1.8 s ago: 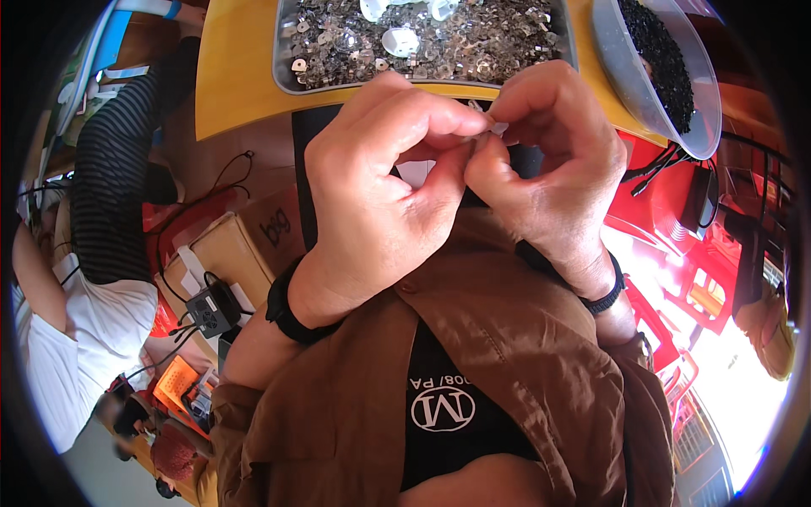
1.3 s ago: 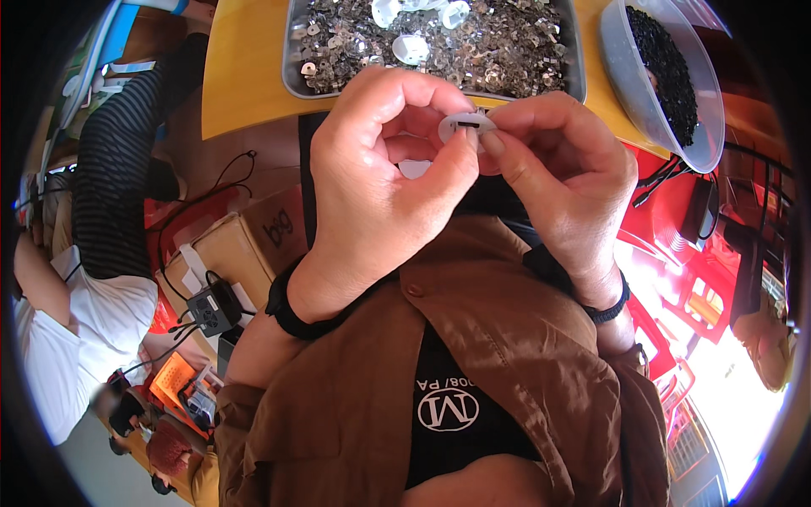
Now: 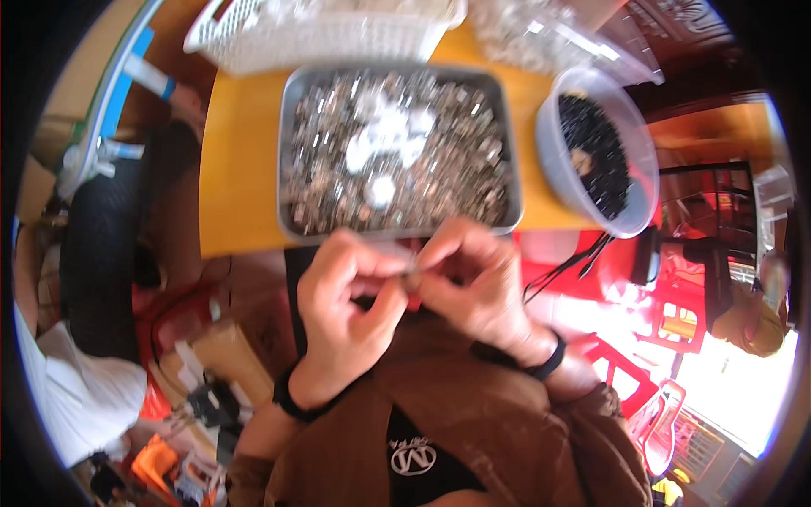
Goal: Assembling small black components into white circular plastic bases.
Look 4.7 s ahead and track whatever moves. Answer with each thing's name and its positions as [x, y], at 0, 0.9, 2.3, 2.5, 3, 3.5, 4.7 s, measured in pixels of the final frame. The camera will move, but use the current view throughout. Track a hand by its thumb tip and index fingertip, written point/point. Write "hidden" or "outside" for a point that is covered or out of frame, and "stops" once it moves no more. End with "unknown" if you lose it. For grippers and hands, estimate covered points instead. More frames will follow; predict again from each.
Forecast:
white round plastic base: [411, 274] [532, 135] hidden hidden hidden hidden hidden
white round plastic base: [380, 191] [380, 191] [414, 250] [403, 253] [431, 268] [420, 259] [396, 261]
left hand: [394, 277]/[394, 268] [392, 274]/[378, 237] [412, 275]/[401, 221] [408, 277]/[398, 227] [399, 272]/[403, 234] [406, 274]/[410, 231] [381, 273]/[388, 236]
right hand: [415, 278]/[425, 265] [554, 123]/[552, 112] [422, 235]/[407, 228] [438, 239]/[426, 221] [446, 261]/[434, 243] [425, 287]/[438, 233] [460, 174]/[455, 168]

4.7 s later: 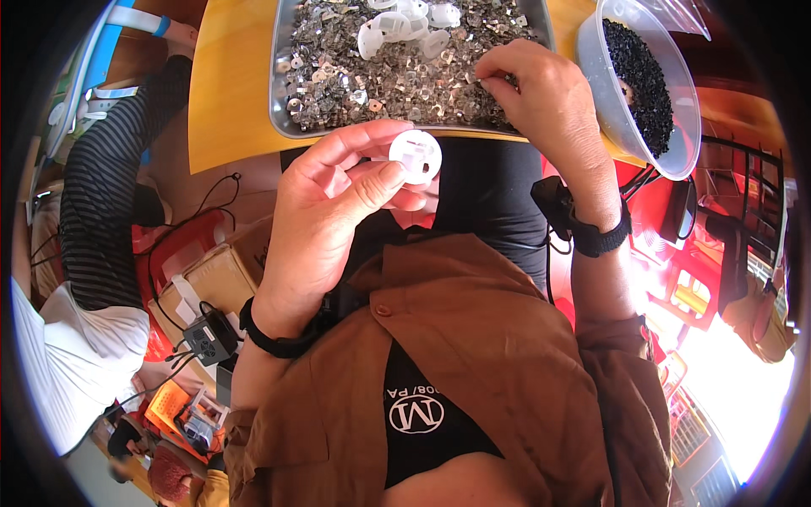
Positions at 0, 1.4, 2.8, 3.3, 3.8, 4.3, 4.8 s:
white round plastic base: [414, 157] [455, 162] [446, 161] [450, 168] [460, 162] [455, 157] [442, 152]
small metal clip: hidden [460, 156] [445, 160] [450, 165] [460, 160] [453, 160] [442, 153]
left hand: [395, 167]/[407, 127] [434, 159]/[442, 128] [444, 163]/[437, 139] [452, 171]/[450, 142] [444, 166]/[454, 132] [436, 167]/[446, 124] [430, 151]/[437, 117]
right hand: [494, 75]/[489, 67] [486, 154]/[489, 147] [473, 188]/[474, 169] [462, 187]/[470, 157] [472, 173]/[481, 135] [475, 186]/[477, 162] [481, 184]/[481, 148]

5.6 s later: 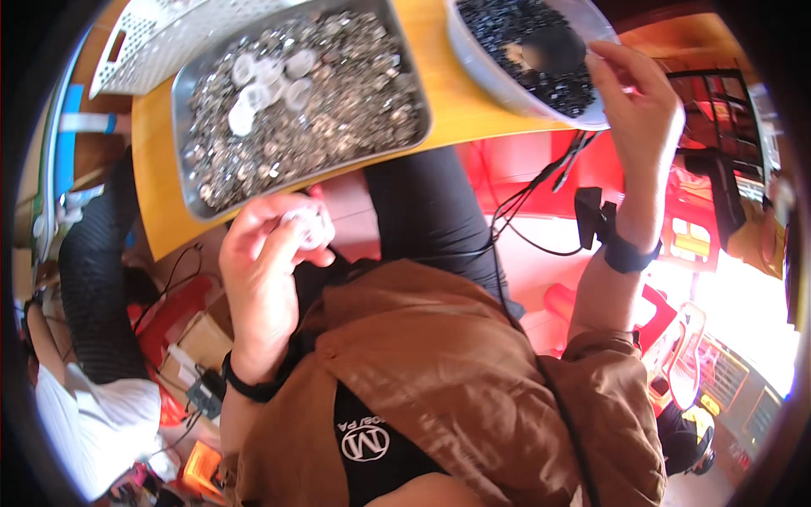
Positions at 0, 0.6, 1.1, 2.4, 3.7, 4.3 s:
white round plastic base: [308, 228] [320, 210] [331, 224] [308, 242] [309, 247] [337, 220]
small black component: hidden hidden [483, 99] [343, 213] [344, 220] [346, 209]
left hand: [297, 216]/[306, 202] [305, 215]/[313, 182] [326, 210]/[343, 194] [331, 231]/[319, 214] [333, 234]/[326, 218] [344, 243]/[324, 192]
right hand: [592, 60]/[595, 44] [541, 51]/[532, 44] [483, 105]/[487, 87] [351, 208]/[351, 202] [356, 217]/[352, 208] [369, 201]/[364, 196]

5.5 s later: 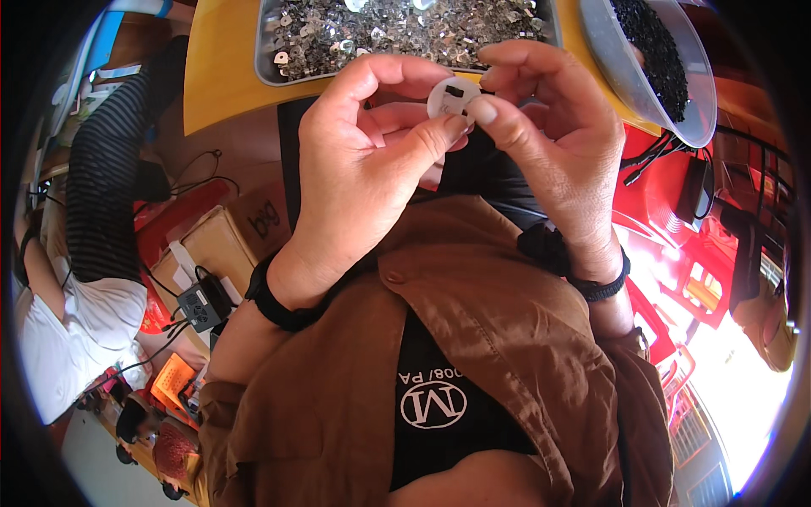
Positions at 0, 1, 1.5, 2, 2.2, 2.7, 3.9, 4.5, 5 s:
white round plastic base: [455, 103] [464, 111] [469, 102] [487, 121] [458, 106] [453, 107] [445, 108] [399, 128] hidden
small black component: [455, 91] hidden hidden hidden [459, 98] [458, 109] hidden hidden hidden
left hand: [460, 120]/[443, 82] [448, 117]/[448, 98] [448, 119]/[448, 79] [463, 128]/[464, 96] [451, 117]/[448, 86] [441, 110]/[439, 87] [441, 112]/[446, 89] [391, 127]/[379, 120] [404, 123]/[393, 85]
right hand: [477, 102]/[488, 65] [473, 115]/[486, 101] [470, 112]/[486, 74] [494, 116]/[506, 95] [482, 116]/[488, 86] [469, 116]/[477, 91] [465, 121]/[478, 92] [416, 139]/[421, 117] unknown

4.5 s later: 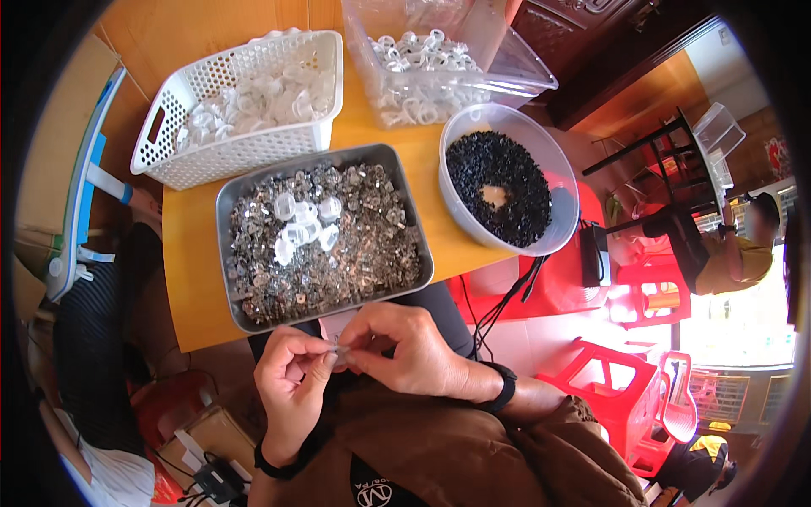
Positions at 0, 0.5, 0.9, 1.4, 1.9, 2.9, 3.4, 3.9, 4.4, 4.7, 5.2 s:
white round plastic base: [338, 354] [475, 115] hidden hidden hidden hidden hidden hidden hidden hidden hidden
white round plastic base: [329, 209] [329, 209] [319, 210] [332, 252] [346, 330] [345, 338] [325, 337] [323, 337] [327, 334] [326, 329] [338, 326]
small metal clip: hidden hidden hidden hidden hidden hidden hidden hidden hidden [351, 248] [342, 328]
left hand: [333, 352]/[325, 351] [340, 351]/[326, 328] [344, 363]/[333, 349] [314, 336]/[308, 318] [330, 335]/[340, 311] [330, 344]/[331, 311] [314, 344]/[312, 315] [311, 344]/[310, 316] [316, 340]/[315, 313] [314, 336]/[311, 306] [325, 333]/[330, 305]
right hand: [351, 358]/[349, 344] [492, 120]/[489, 98] [347, 218]/[336, 211] [364, 251]/[360, 248] [360, 321]/[359, 308] [367, 337]/[351, 311] [339, 263]/[330, 254] [351, 249]/[343, 244] [349, 250]/[345, 244] [357, 246]/[353, 239] [363, 321]/[359, 322]

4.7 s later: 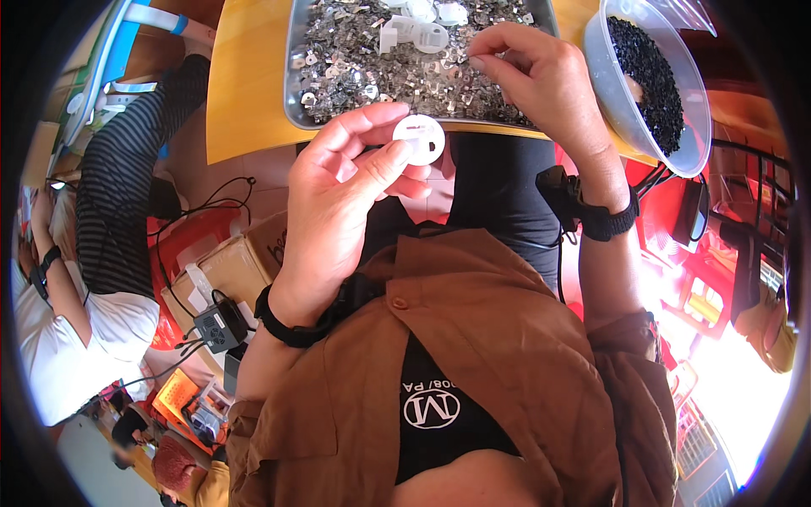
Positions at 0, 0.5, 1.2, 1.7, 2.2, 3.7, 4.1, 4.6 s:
white round plastic base: [418, 139] [441, 136] [441, 139] [448, 151] [458, 155] [438, 145] [416, 157] [420, 148]
small metal clip: [470, 62] [443, 143] [440, 152] [446, 155] hidden hidden hidden [419, 150]
left hand: [398, 144]/[402, 110] [419, 140]/[433, 111] [426, 143]/[432, 116] [434, 155]/[439, 128] unknown
right hand: [480, 62]/[476, 53] [473, 145]/[474, 139] [464, 163]/[463, 142] [477, 176]/[465, 144] [466, 170]/[470, 160] [470, 186]/[491, 124] [459, 192]/[473, 133] [661, 120]/[666, 106]

